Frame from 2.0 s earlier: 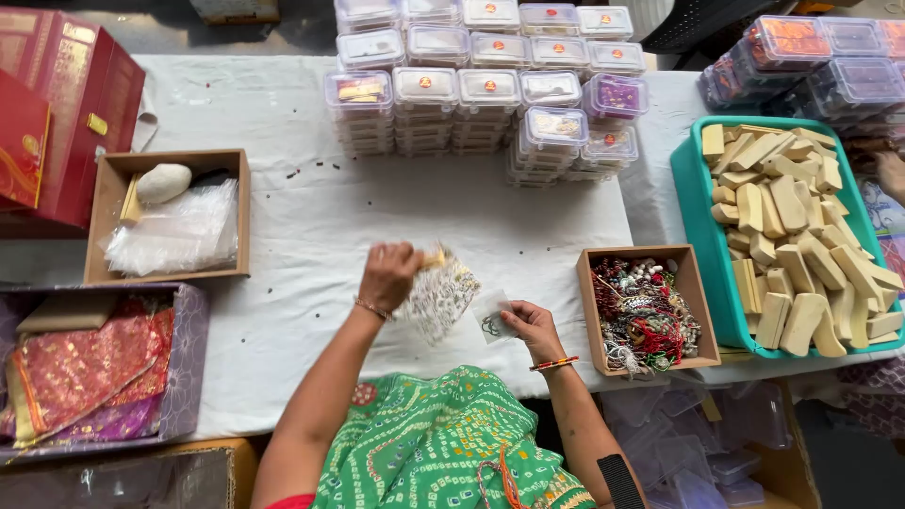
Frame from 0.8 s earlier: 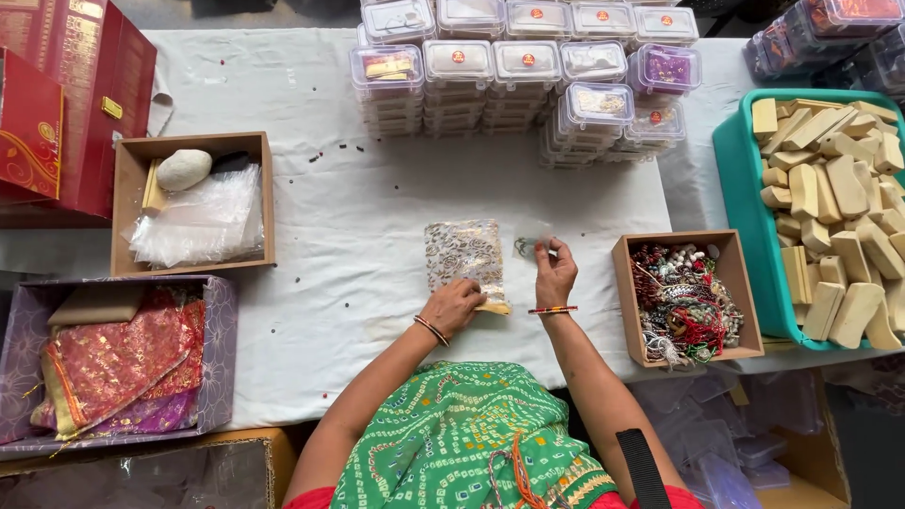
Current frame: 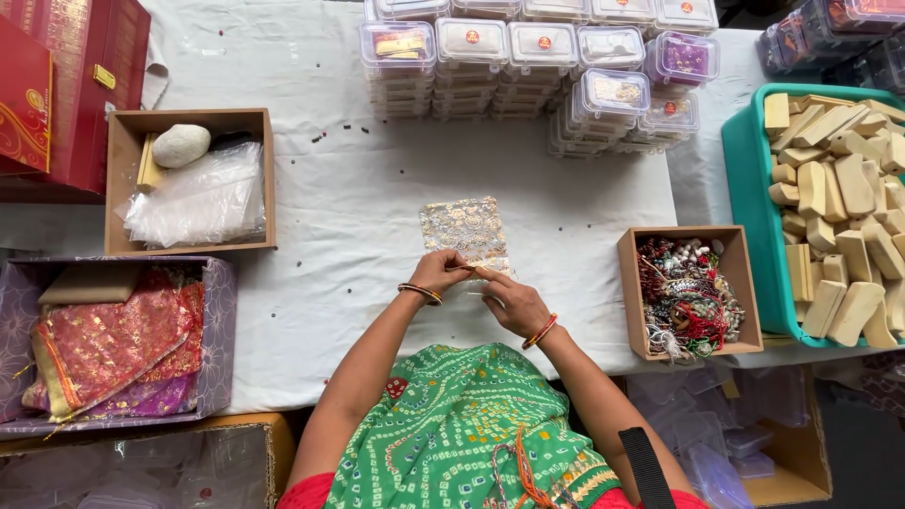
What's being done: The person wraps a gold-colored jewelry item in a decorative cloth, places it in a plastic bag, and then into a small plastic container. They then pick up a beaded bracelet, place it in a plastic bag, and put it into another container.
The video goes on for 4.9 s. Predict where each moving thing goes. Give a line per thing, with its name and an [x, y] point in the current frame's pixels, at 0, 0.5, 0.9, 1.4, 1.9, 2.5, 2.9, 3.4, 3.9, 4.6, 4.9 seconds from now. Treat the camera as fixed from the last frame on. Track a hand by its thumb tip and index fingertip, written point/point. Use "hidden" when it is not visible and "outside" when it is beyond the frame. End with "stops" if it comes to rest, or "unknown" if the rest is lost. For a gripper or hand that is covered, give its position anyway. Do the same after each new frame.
gold-patterned white cloth pouch: [465, 236] [463, 233] [457, 232] [453, 236] [460, 238] [457, 234] [461, 236] [461, 240] [467, 246] [466, 229] [462, 260]
left hand: [469, 273]/[466, 269] [459, 272]/[470, 260] [457, 288]/[475, 262] [456, 298]/[476, 277] [451, 299]/[473, 278] [452, 298]/[469, 278] [450, 300]/[473, 278] [480, 249]/[472, 208] [472, 229]/[467, 205] [451, 223]/[450, 219] [413, 275]/[447, 248]
right hand: [485, 300]/[487, 294] [494, 283]/[493, 276] [490, 267]/[500, 271] [460, 307]/[460, 279] [461, 283]/[462, 264] [454, 268]/[451, 241] [441, 259]/[440, 235] [422, 263]/[431, 226] [442, 259]/[447, 229] [462, 246]/[460, 240] [481, 217]/[477, 212]

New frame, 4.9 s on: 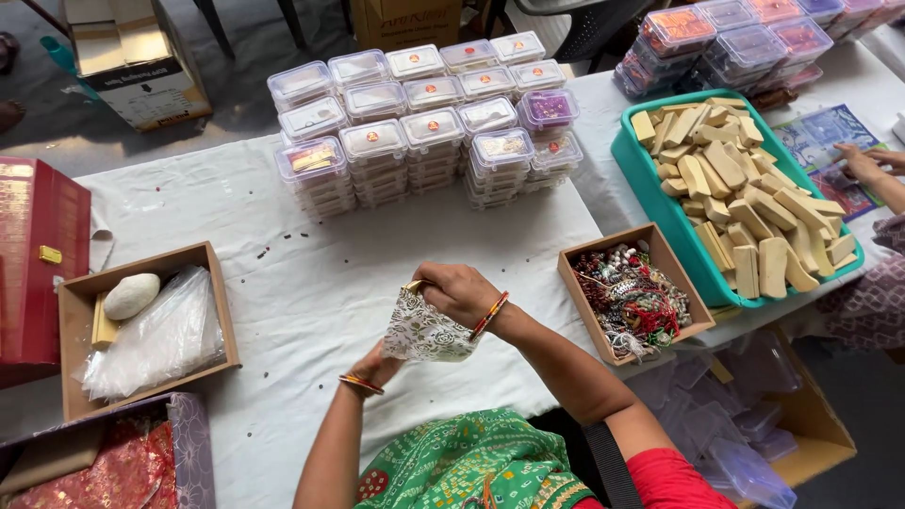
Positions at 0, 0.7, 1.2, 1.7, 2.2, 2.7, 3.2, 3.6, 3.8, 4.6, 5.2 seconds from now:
gold-patterned white cloth pouch: [426, 329] [436, 293] [444, 309] [437, 315] [449, 312] [434, 306] [402, 312] [406, 308] [412, 314] [428, 359] [432, 355]
left hand: [386, 358]/[415, 324] [393, 318]/[393, 300] [398, 323]/[392, 311] [381, 320]/[380, 325] [418, 337]/[398, 310] [428, 353]/[429, 331] [397, 317]/[383, 305] [400, 313]/[393, 301] [394, 312]/[396, 303] [405, 354]/[403, 335] [420, 359]/[422, 354]
right hand: [425, 286]/[420, 283] [469, 280]/[470, 265] [484, 286]/[481, 278] [492, 280]/[478, 288] [476, 289]/[477, 246] [440, 275]/[440, 257] [413, 345]/[405, 340] [409, 340]/[402, 336] [412, 343]/[407, 339] [421, 337]/[421, 328] [420, 327]/[422, 322]

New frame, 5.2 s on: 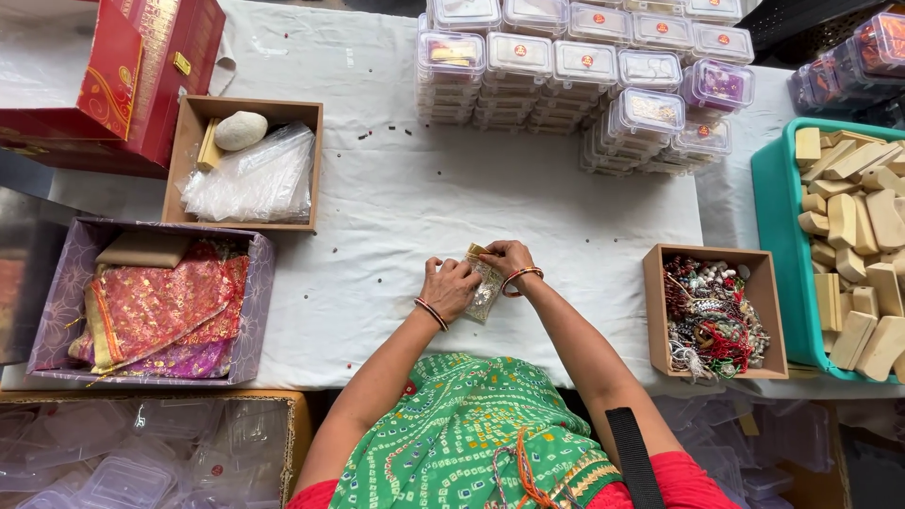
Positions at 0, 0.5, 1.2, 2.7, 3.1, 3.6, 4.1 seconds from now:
gold-patterned white cloth pouch: [482, 287] [471, 290] [471, 282] [506, 280] [508, 275] [526, 238] [477, 300]
small clear lidded plastic container: hidden hidden hidden hidden [207, 452] [444, 245] [463, 299]
left hand: [472, 287]/[475, 282] [460, 274]/[454, 249] [463, 265]/[456, 260] [259, 464]/[256, 438] [200, 432]/[162, 437] [416, 261]/[413, 252] [449, 261]/[464, 266]
right hand: [480, 257]/[482, 253] [474, 273]/[474, 268] [481, 297]/[476, 289] [515, 276]/[516, 269] [517, 271]/[518, 263] [538, 244]/[543, 237] [490, 291]/[485, 294]

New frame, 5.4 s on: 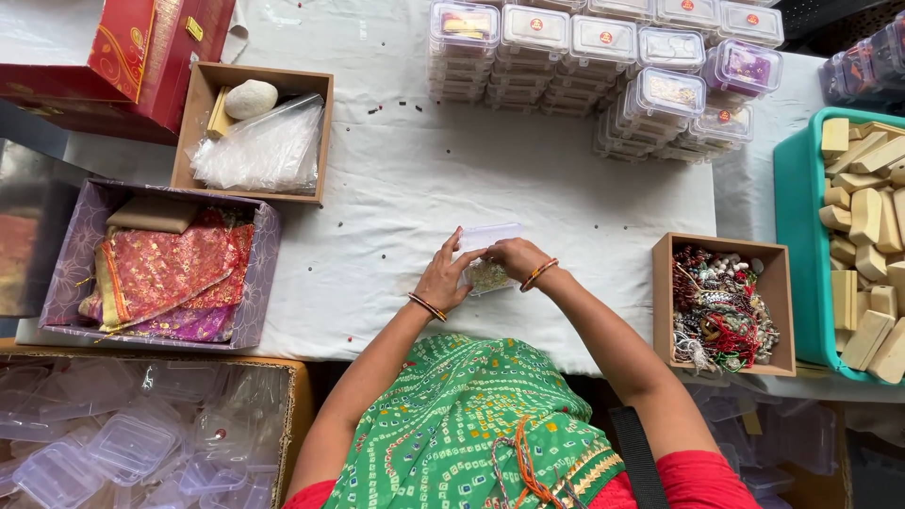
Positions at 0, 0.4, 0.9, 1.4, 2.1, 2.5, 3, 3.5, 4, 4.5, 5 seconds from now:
small clear lidded plastic container: [488, 262] [485, 259] [493, 270] [492, 283] [513, 258] [526, 234] [536, 232] [543, 225] [738, 136] [723, 122] [721, 117]
left hand: [469, 290]/[483, 250] [466, 291]/[473, 267] [480, 289]/[470, 265] [475, 308]/[485, 279] [501, 268]/[501, 237] [508, 258]/[512, 234] [523, 260]/[534, 243] [517, 269]/[531, 238] [449, 303]/[446, 237] stops
right hand: [496, 263]/[486, 262] [493, 267]/[491, 264] [496, 277]/[522, 250] [499, 305]/[498, 273] [533, 275]/[551, 215] [535, 251]/[564, 216] [576, 236]/[560, 227] [580, 233]/[569, 222] [767, 155]/[768, 148] [757, 136]/[751, 138] [761, 135]/[757, 143]

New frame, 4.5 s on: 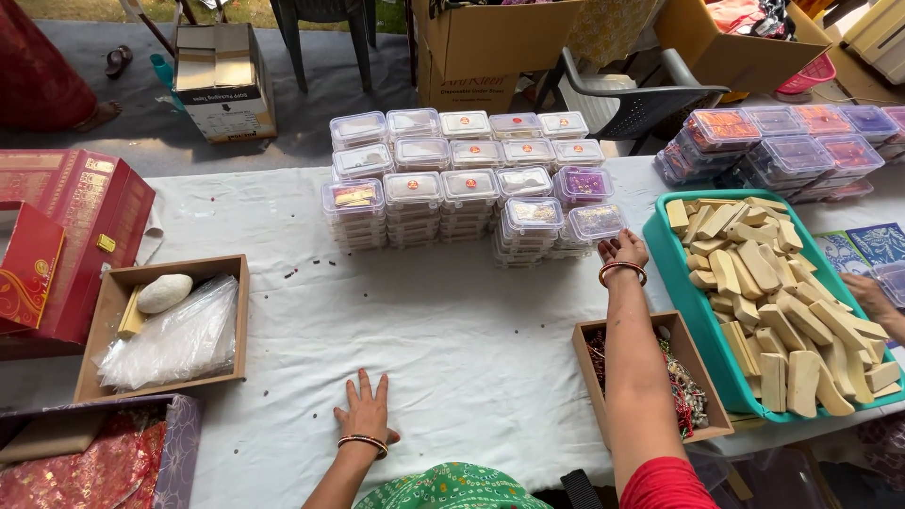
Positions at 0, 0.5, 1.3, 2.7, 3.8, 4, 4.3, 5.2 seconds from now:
beaded thread bracelet: hidden hidden [661, 331] [461, 367] [424, 371] [399, 356] [430, 366] [423, 372]
left hand: [398, 442]/[383, 374] [397, 440]/[383, 371] [399, 435]/[384, 370] [456, 370]/[448, 352] [415, 364]/[427, 359] [402, 355]/[406, 342] [410, 370]/[417, 367] [422, 378]/[423, 360]
right hand: [626, 227]/[623, 229] [628, 226]/[628, 232] [666, 328]/[670, 323] [471, 352]/[470, 354] [433, 355]/[428, 361] [408, 386]/[408, 387] [432, 339]/[431, 345] [419, 380]/[433, 367]

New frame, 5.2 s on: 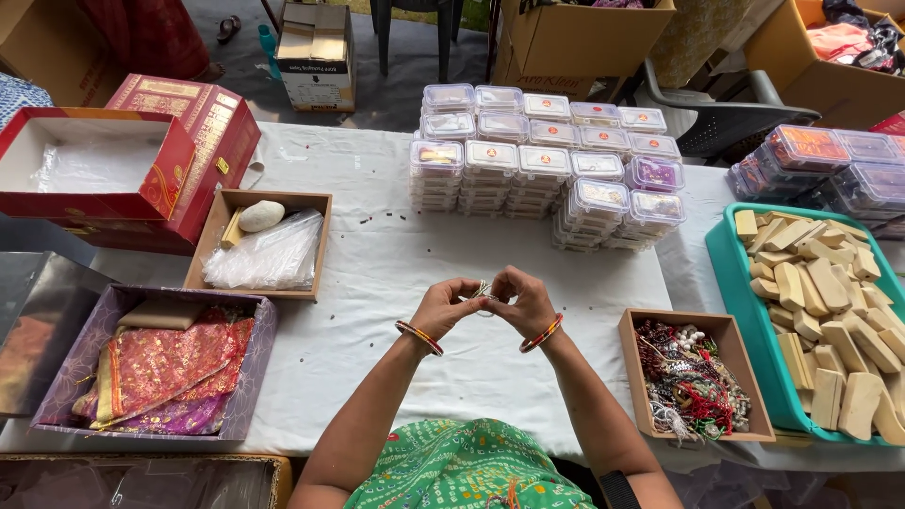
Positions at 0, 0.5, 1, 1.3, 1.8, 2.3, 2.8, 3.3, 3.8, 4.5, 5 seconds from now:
beaded thread bracelet: [484, 297] [491, 300] [486, 299] [480, 302] [463, 306] [406, 316] [400, 328] [444, 330] [444, 326] [432, 335] [451, 328]
empty clear plastic bag: hidden hidden hidden hidden hidden hidden hidden hidden [410, 168] [410, 306] [418, 315]
left hand: [483, 299]/[484, 289] [483, 293]/[487, 299] [490, 298]/[487, 300] [479, 296]/[479, 299] [463, 306]/[466, 304] [407, 310]/[408, 312] [401, 326]/[387, 316] [396, 241]/[397, 209] [411, 197]/[399, 173] [380, 309]/[400, 289] [414, 348]/[410, 339]
right hand: [479, 302]/[493, 293] [503, 292]/[493, 284] [495, 296]/[499, 290] [490, 300]/[492, 293] [473, 295]/[466, 292] [419, 306]/[414, 298] [409, 319]/[408, 315] [447, 321]/[450, 318] [448, 318]/[452, 314] [435, 325]/[439, 322] [452, 320]/[457, 317]

